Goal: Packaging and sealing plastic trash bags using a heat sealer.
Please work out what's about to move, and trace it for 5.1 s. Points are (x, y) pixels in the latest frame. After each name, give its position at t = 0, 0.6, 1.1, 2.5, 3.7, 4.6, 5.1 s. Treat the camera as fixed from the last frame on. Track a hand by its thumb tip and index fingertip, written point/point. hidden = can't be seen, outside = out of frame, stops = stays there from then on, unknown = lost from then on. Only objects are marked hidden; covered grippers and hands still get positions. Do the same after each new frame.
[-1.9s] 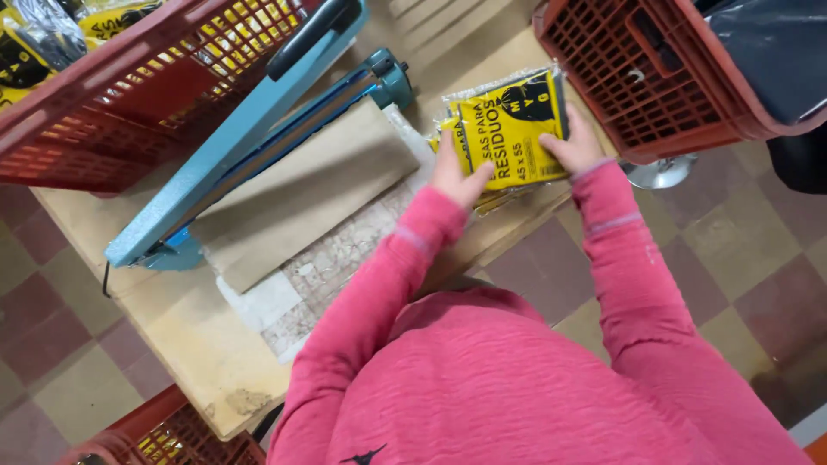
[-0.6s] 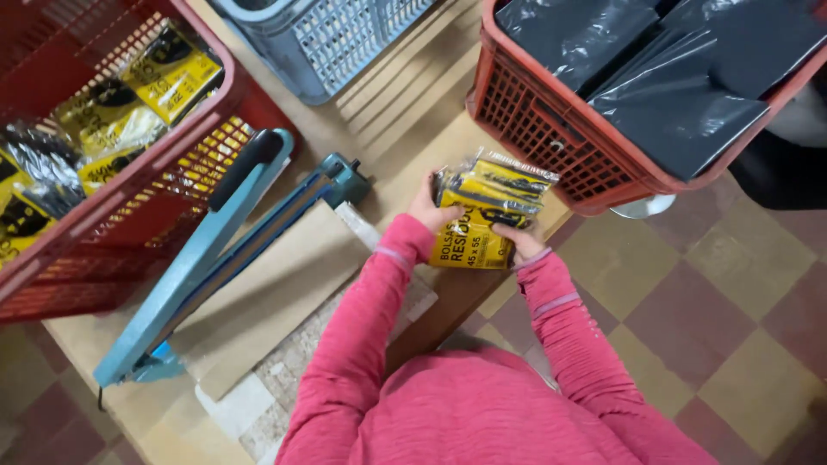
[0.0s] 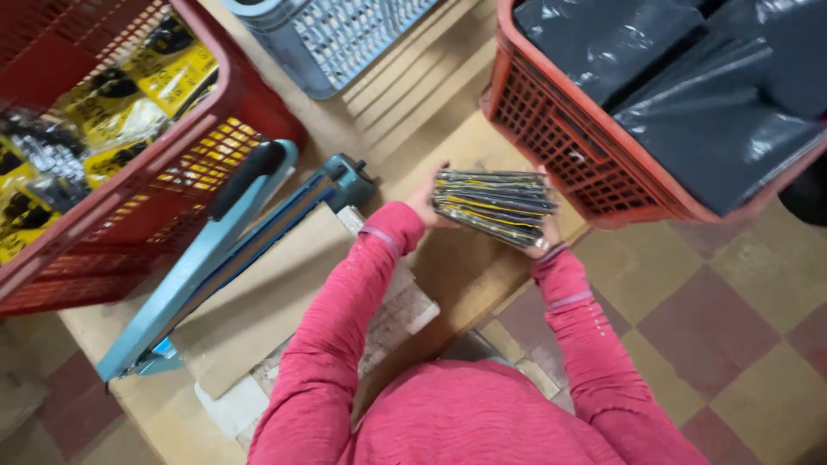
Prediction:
stack of yellow trash bag packs: (494, 207) (453, 178) outside hidden hidden hidden hidden
left hand: (463, 215)/(454, 162) (391, 264)/(335, 178) outside outside outside outside outside
right hand: (548, 180)/(526, 172) (475, 208)/(467, 136) outside (120, 316)/(117, 314) outside outside outside

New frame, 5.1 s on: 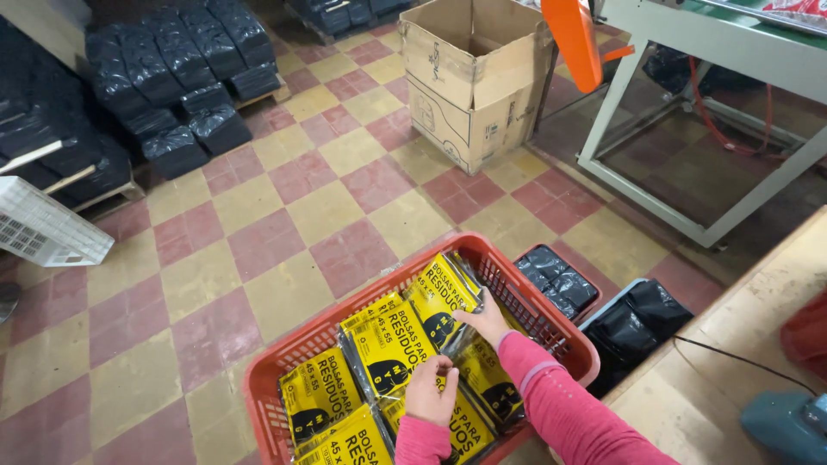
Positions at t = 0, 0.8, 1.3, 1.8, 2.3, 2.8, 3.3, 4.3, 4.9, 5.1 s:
stack of yellow trash bag packs: (446, 300) (450, 287) (515, 291) (583, 396) (587, 385) (572, 379) (578, 369) stops
yellow trash bag pack: hidden hidden hidden hidden hidden hidden (566, 376) (672, 427) (693, 441) (669, 431)
yellow trash bag pack: hidden hidden hidden hidden hidden hidden (655, 395) outside outside outside
left hand: (454, 369)/(448, 363) (442, 357)/(436, 354) (406, 301)/(439, 283) (536, 412)/(543, 423) (552, 371)/(537, 344) (542, 364)/(540, 342) (553, 348)/(555, 337) (705, 371)/(705, 372) (706, 400)/(715, 379) (680, 379)/(678, 366)
right hand: (453, 312)/(462, 288) (469, 290)/(472, 284) (548, 281)/(528, 273) (585, 365)/(571, 355) (655, 402)/(664, 390) (637, 382)/(650, 384) (689, 423)/(691, 410) outside outside outside

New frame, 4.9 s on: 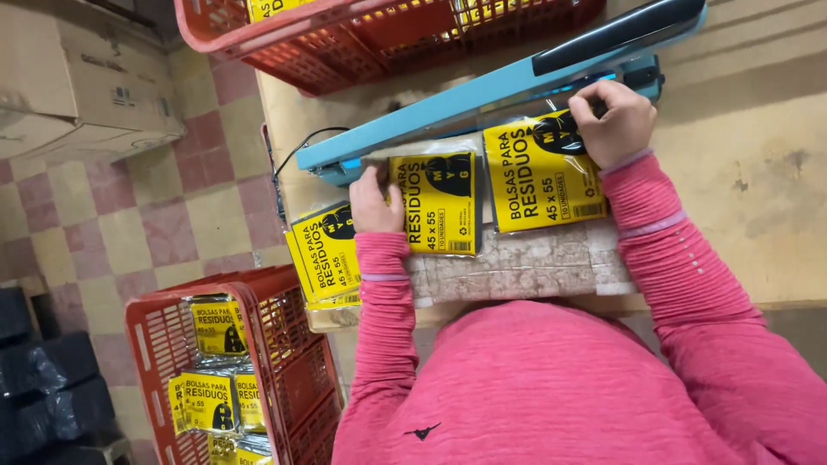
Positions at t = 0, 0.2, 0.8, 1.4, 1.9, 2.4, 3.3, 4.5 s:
yellow trash bag pack: (433, 203) (429, 205) (425, 197) (421, 200) (415, 193) (400, 190) (404, 188) (429, 183)
yellow trash bag pack: (544, 171) (541, 171) (537, 172) (535, 174) (533, 174) (521, 167) (522, 170) (535, 174)
blue heat sealer with lever arm: (501, 88) (501, 88) (501, 88) (501, 88) (501, 88) (451, 99) (467, 118) (485, 78)
left hand: (392, 184)/(374, 167) (377, 183)/(366, 176) (364, 184)/(353, 181) (370, 191)/(363, 198) (475, 209)/(447, 163) (519, 235)/(499, 172) (500, 244)/(486, 205) (417, 190)/(370, 179)
right hand: (578, 94)/(581, 97) (576, 97)/(577, 96) (572, 98)/(579, 103) (571, 149)/(600, 126) (559, 150)/(594, 126) (511, 82)/(530, 65) (506, 101)/(533, 76) (561, 133)/(573, 112)

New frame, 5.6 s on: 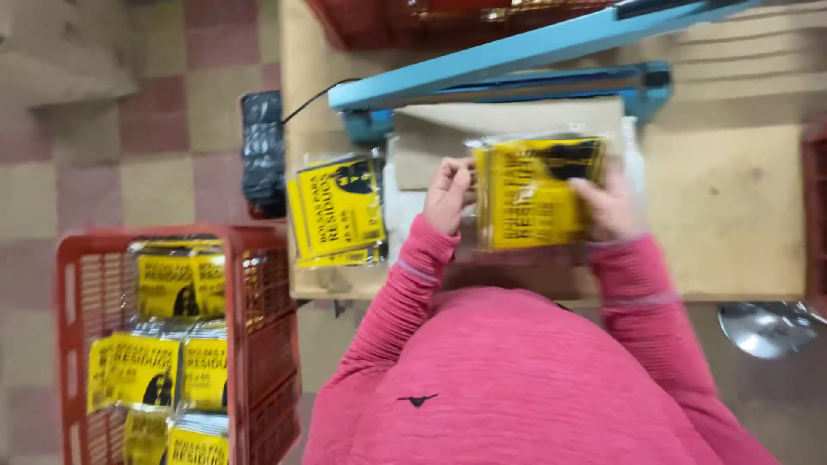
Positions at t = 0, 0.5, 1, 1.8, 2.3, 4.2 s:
yellow trash bag pack: (536, 194) hidden hidden hidden hidden (681, 236)
yellow trash bag pack: hidden hidden hidden (486, 222) (510, 230) (467, 198)
yellow trash bag pack: hidden hidden hidden (481, 214) (523, 214) (557, 197)
left hand: (458, 173)/(454, 176) (315, 180)/(284, 187) (346, 161)/(332, 172) (415, 271)/(409, 278) (442, 237)/(449, 238) (505, 207)/(496, 158)

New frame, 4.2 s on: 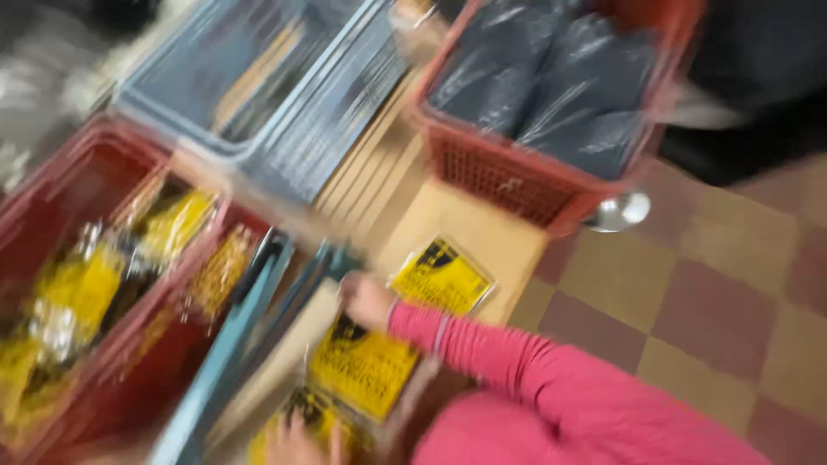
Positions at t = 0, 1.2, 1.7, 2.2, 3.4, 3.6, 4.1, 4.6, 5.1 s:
yellow trash bag pack: (310, 433) (306, 435) (295, 437) outside (311, 425) (301, 421) (288, 431) (297, 429) (284, 436)
yellow trash bag pack: (364, 362) (335, 364) (319, 364) (319, 364) (319, 364) (319, 364) (318, 369) (326, 366) (335, 356)
left hand: (347, 402)/(302, 386) (310, 400)/(282, 387) (249, 442)/(244, 445) outside (251, 441)/(242, 449) (295, 427)/(265, 424) (336, 404)/(293, 390) (336, 392)/(292, 377) (357, 381)/(320, 359)
right hand: (348, 305)/(350, 299) (329, 294)/(334, 289) (320, 419)/(311, 403) (288, 415)/(283, 421) (297, 363)/(300, 358) (292, 359)/(299, 352) (341, 334)/(331, 317) (345, 349)/(328, 334) (251, 324)/(248, 318)

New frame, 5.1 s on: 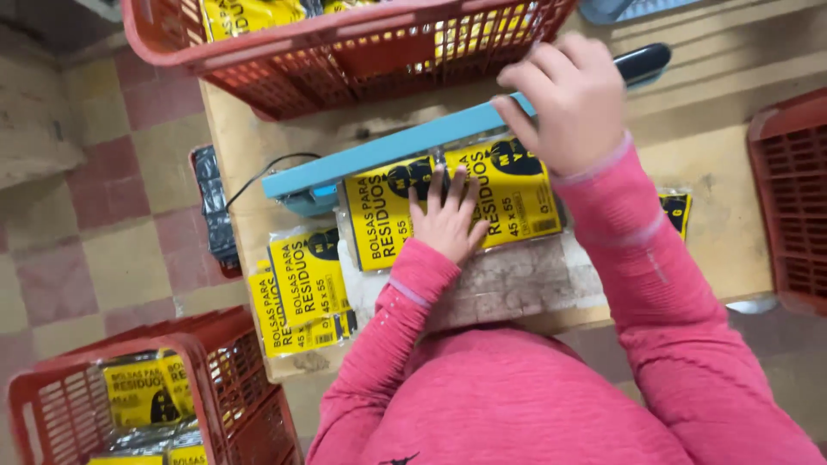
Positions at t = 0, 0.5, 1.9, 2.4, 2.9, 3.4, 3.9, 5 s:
yellow trash bag pack: (392, 213) (388, 214) (393, 211) (393, 211) (393, 211) (396, 218) (401, 208) (425, 264)
yellow trash bag pack: (507, 191) (504, 190) (501, 185) (502, 188) (502, 196) (502, 196) (502, 196) (495, 229)
blue heat sealer with lever arm: (465, 125) (446, 137) (444, 136) (444, 136) (441, 142) (442, 145) (454, 140) (471, 124)
left hand: (486, 223)/(472, 176) (481, 219)/(472, 179) (535, 226)/(525, 168) (562, 211)/(555, 156) (449, 244)/(426, 216) (384, 224)/(335, 208) (376, 213)/(344, 205) (386, 257)/(383, 231)
right hand: (507, 96)/(517, 87) (484, 118)/(507, 99) (487, 107)/(505, 93) (490, 106)/(506, 93) (485, 118)/(501, 100) (485, 123)/(503, 107) (525, 97)/(520, 85) (532, 227)/(546, 221)

